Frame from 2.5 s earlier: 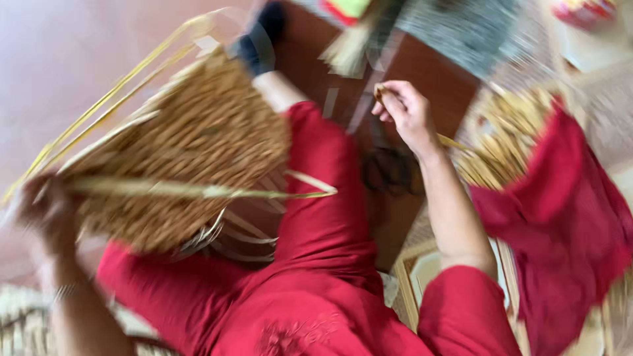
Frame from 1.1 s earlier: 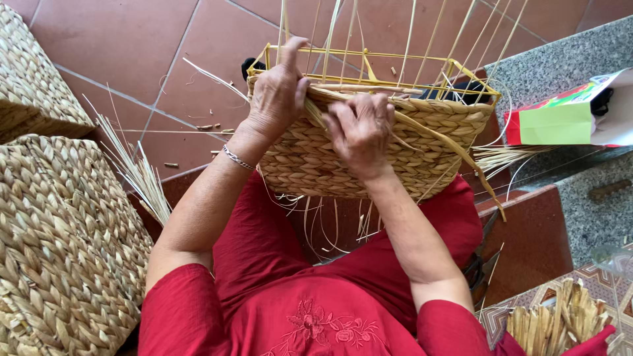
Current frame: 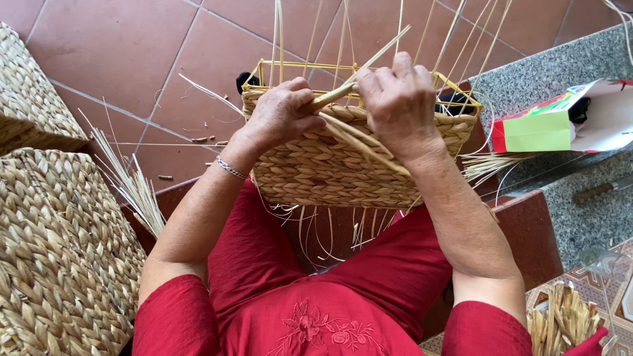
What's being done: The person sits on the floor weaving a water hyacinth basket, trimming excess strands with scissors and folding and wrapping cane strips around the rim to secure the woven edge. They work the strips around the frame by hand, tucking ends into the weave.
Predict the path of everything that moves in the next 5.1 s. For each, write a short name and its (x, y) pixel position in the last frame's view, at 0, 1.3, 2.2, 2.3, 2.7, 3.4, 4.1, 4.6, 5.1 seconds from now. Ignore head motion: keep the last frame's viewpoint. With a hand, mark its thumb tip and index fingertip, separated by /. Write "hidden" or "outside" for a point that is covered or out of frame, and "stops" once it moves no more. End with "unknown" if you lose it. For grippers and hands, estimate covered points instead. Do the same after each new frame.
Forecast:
dried water hyacinth strand: (358, 81) (346, 132) (378, 121) (354, 113) (354, 112) (359, 108) (364, 129) (419, 135) (408, 131)
left hand: (321, 122)/(308, 110) (316, 91)/(312, 88) (314, 105)/(333, 99) (310, 114)/(334, 100) (332, 122)/(329, 115) (328, 115)/(333, 104) (333, 96)/(331, 88) (335, 100)/(344, 89) (331, 117)/(357, 104)
right hand: (354, 78)/(362, 77) (350, 119)/(360, 124) (358, 142)/(357, 131) (363, 117)/(360, 106) (355, 94)/(360, 93) (361, 105)/(362, 99) (367, 122)/(378, 128) (451, 129)/(470, 138) (364, 144)/(374, 136)

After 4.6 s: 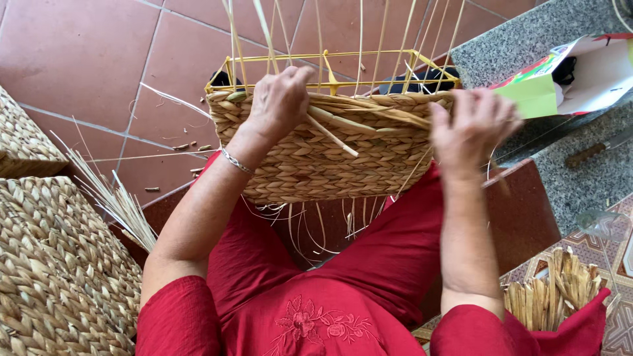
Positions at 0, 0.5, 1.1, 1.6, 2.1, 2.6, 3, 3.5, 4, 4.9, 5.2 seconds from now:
woven water hyacinth basket on yellow wire frame: (331, 136) (329, 137) (329, 137) (331, 136) (330, 137) (330, 139) (328, 143) (334, 150) (336, 145) (336, 138) (340, 135)
dried water hyacinth strand: (391, 112) (379, 109) (406, 110) (341, 105) (335, 110) (382, 130) (382, 149) (430, 211) (342, 160) (336, 134) (312, 113)
left hand: (301, 86)/(309, 73) (297, 104)/(322, 87) (331, 108)/(320, 91) (312, 109)/(316, 102) (316, 80)/(307, 79) (315, 85)/(309, 78) (314, 93)/(309, 90) (322, 120)/(324, 119) (306, 128)/(320, 122) (316, 113)/(324, 114) (280, 73)/(272, 59)
right hand: (422, 101)/(443, 108) (335, 128)/(345, 118) (329, 85)/(341, 85) (325, 90)/(343, 85) (337, 99)/(354, 105) (486, 139)/(507, 135) (416, 179)/(425, 169) (493, 182)/(505, 171) (334, 135)/(330, 118) (324, 121)/(330, 111) (334, 124)/(337, 115)

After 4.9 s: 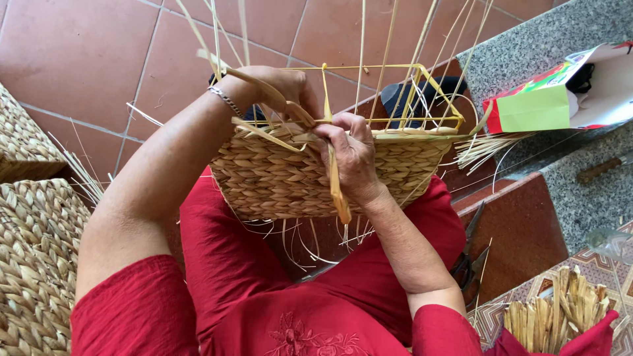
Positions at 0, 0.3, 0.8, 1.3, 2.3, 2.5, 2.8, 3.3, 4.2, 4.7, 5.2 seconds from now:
dried water hyacinth strand: (326, 148) (303, 125) (319, 133) (324, 131) (335, 111) (326, 108) (326, 115) (324, 112) (340, 123) (346, 118) (364, 100)
left hand: (307, 125)/(316, 126) (273, 80)/(265, 65) (285, 108)/(313, 109) (305, 115)/(305, 110) (309, 114)/(320, 113) (312, 123)/(317, 118) (308, 121)/(307, 117) (318, 115)/(311, 113) (291, 92)/(302, 83) (323, 133)/(331, 113) (348, 131)/(355, 113)
right hand: (312, 136)/(319, 127) (322, 142)/(324, 133) (317, 141)/(327, 146) (315, 146)/(332, 125) (326, 123)/(351, 104) (322, 125)/(334, 114) (329, 125)/(336, 117) (339, 121)/(337, 112) (345, 122)/(348, 118) (358, 114)/(358, 111) (368, 130)/(379, 128)

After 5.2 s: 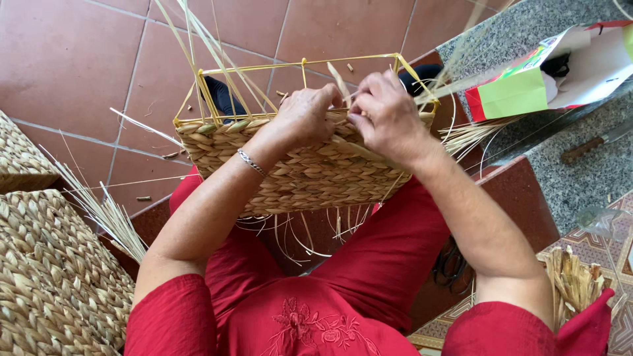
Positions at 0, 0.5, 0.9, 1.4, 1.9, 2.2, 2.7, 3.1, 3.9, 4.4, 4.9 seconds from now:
dried water hyacinth strand: (341, 87) (335, 99) (334, 121) (333, 143) (366, 161) (391, 203) (369, 169) (350, 155) (440, 114) (485, 108) (342, 111)
left hand: (330, 120)/(336, 103) (316, 123)/(321, 108) (289, 123)/(291, 115) (301, 112)/(302, 105) (306, 109)/(296, 107) (302, 106)/(293, 103) (285, 102)/(286, 84) (290, 118)/(296, 112) (324, 124)/(329, 109) (330, 124)/(325, 111) (318, 121)/(314, 117)
right hand: (348, 116)/(358, 114) (345, 94)/(347, 93) (288, 97)/(284, 87) (338, 159)/(356, 168) (361, 172)/(384, 178) (417, 234)/(442, 241) (445, 111)/(459, 112) (355, 166)/(358, 139) (354, 122)/(361, 114) (396, 118)/(404, 120) (365, 105)/(365, 110)

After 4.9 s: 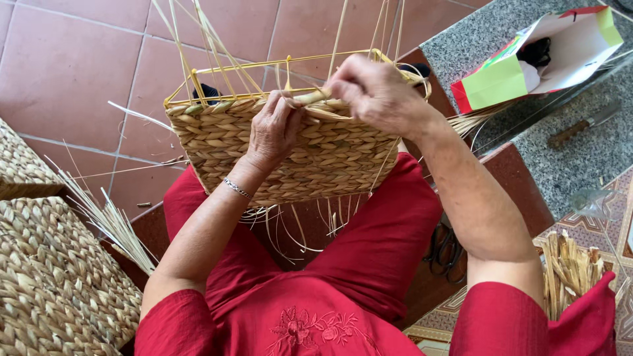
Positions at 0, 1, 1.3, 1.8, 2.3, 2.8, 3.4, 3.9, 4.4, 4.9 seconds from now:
dried water hyacinth strand: (321, 96) (335, 106) (361, 103) (375, 101) (424, 82) (426, 86) (349, 131) (405, 148) (439, 103) (435, 90)
left hand: (300, 109)/(296, 105) (306, 89)/(298, 86) (308, 88)/(310, 71) (309, 96)/(318, 91) (324, 123)/(327, 103) (320, 105)/(319, 101) (318, 91)/(310, 86) (324, 93)/(332, 81) (331, 115)/(342, 94) (332, 110)/(338, 96)
right hand: (340, 86)/(341, 92) (345, 108)/(368, 117) (390, 105)/(400, 111) (359, 128)/(369, 118) (348, 96)/(359, 92) (347, 102)/(363, 98) (346, 115)/(358, 124) (417, 111)/(431, 106) (361, 97)/(370, 91) (353, 100)/(365, 94)

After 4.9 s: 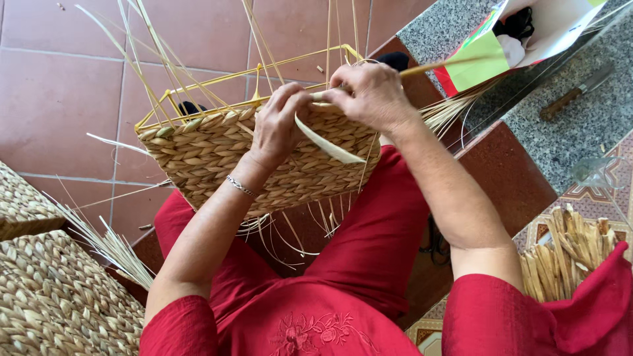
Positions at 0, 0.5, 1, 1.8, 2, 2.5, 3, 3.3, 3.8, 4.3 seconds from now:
woven water hyacinth basket on yellow wire frame: (267, 143) (268, 144) (265, 145) (265, 144) (264, 143) (263, 143) (257, 156) (268, 155) (266, 150) (266, 150)
dried water hyacinth strand: (410, 72) (411, 95) (400, 91) (376, 147) (388, 140) (367, 138) (375, 167) (393, 171) stops
left hand: (306, 108)/(309, 92) (307, 92)/(301, 91) (311, 85)/(308, 62) (339, 110)/(326, 98) (329, 90)/(327, 86) (317, 102)/(316, 100) (281, 91)/(283, 88) (263, 109)/(270, 103) (232, 173)/(235, 168) (241, 164)/(243, 159)
right hand: (327, 94)/(338, 87) (329, 104)/(347, 102) (361, 102)/(353, 94) (361, 75)/(382, 73) (377, 81)/(391, 80) (335, 96)/(358, 92) (484, 181)/(491, 181) (441, 246)/(448, 248) (413, 255)/(432, 246) (439, 245)/(458, 240)

